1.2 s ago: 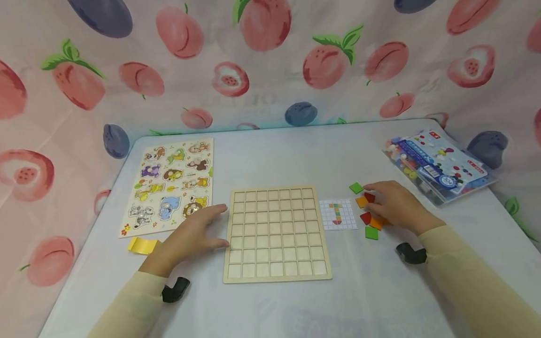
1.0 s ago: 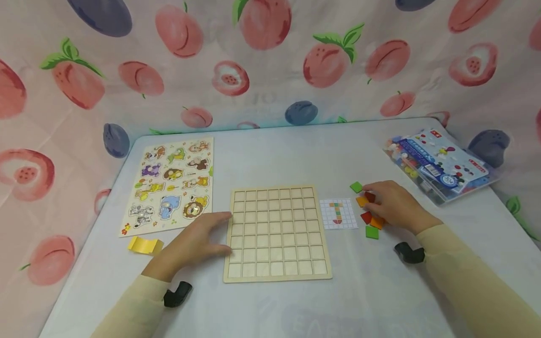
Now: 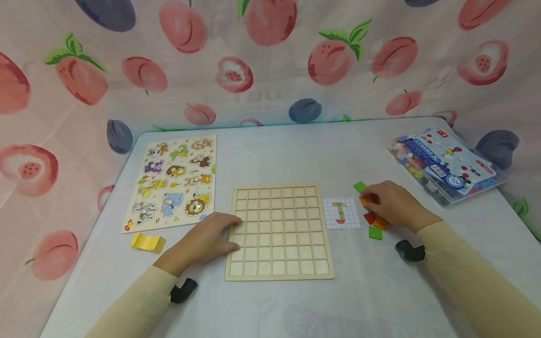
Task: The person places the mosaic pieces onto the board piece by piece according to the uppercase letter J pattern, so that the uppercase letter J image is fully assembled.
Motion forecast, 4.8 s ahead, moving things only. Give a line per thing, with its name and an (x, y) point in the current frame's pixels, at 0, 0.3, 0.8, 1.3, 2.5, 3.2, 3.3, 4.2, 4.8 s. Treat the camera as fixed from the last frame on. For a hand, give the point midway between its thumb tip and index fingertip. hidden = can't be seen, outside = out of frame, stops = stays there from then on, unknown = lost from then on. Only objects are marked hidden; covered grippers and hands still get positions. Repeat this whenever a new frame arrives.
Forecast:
orange square tile: (365, 201) (365, 201) (365, 200) (366, 195) (332, 212) (334, 210) (334, 209) (297, 198) (275, 200)
right hand: (364, 202) (363, 202) (364, 202) (363, 195) (335, 201) (333, 210) (333, 209) (296, 197) (274, 200)

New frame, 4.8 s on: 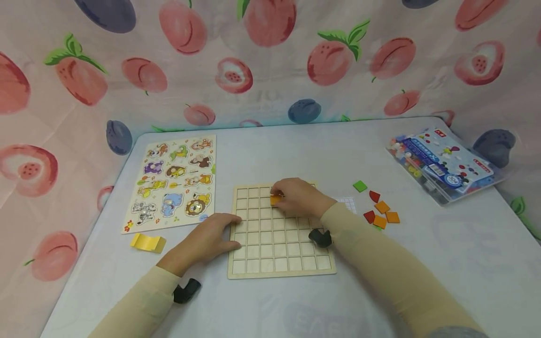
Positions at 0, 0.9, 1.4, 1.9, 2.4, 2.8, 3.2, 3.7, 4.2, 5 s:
orange square tile: (276, 200) (266, 201) stops
green square tile: (360, 187) (360, 187) (360, 187) (360, 187) (360, 187) (360, 187) (360, 187) (360, 185) (359, 185) (344, 183)
right hand: (274, 199) (265, 200) (263, 201) (271, 188) (307, 179) (333, 180) (349, 183) (358, 184) (358, 185) (344, 183)

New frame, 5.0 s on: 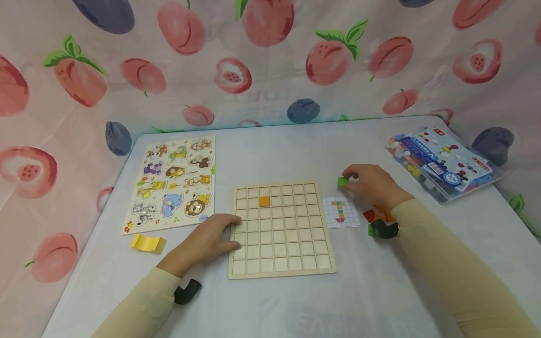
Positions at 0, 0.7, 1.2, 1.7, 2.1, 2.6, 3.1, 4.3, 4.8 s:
green square tile: (343, 182) (315, 188) (296, 195) (284, 200) (280, 201) stops
right hand: (343, 182) (317, 187) (297, 194) (285, 198) (280, 199) (277, 199) (277, 199) (348, 186) (367, 192)

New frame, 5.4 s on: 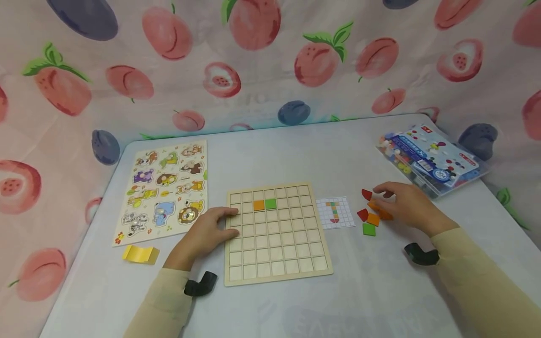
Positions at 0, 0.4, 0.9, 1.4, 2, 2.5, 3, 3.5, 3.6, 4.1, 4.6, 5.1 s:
orange square tile: (374, 205) (375, 205) (374, 204) (373, 202) (372, 199) (355, 194) (324, 197) (302, 199) (298, 200) (288, 201) (282, 202) (282, 202)
right hand: (374, 198) (376, 203) (373, 204) (373, 204) (373, 199) (355, 194) (325, 194) (304, 196) (300, 197) (289, 199) (283, 200) (286, 193)

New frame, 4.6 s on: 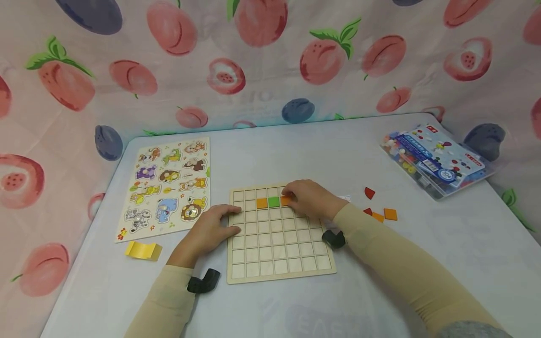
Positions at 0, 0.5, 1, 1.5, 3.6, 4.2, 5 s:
orange square tile: (391, 214) (391, 214) hidden hidden (342, 201) (315, 204) (284, 212)
right hand: (286, 199) (289, 192) (330, 186) (366, 199) (344, 200) (317, 204) (285, 210)

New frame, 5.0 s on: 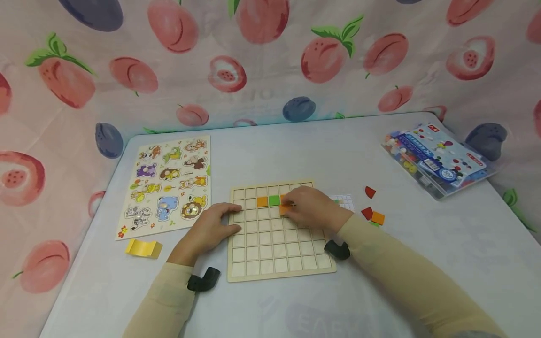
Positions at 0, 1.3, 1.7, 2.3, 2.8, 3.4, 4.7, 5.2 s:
right hand: (285, 208) (277, 209) (287, 203) (319, 198) (343, 204) (361, 217) (375, 228) (374, 226)

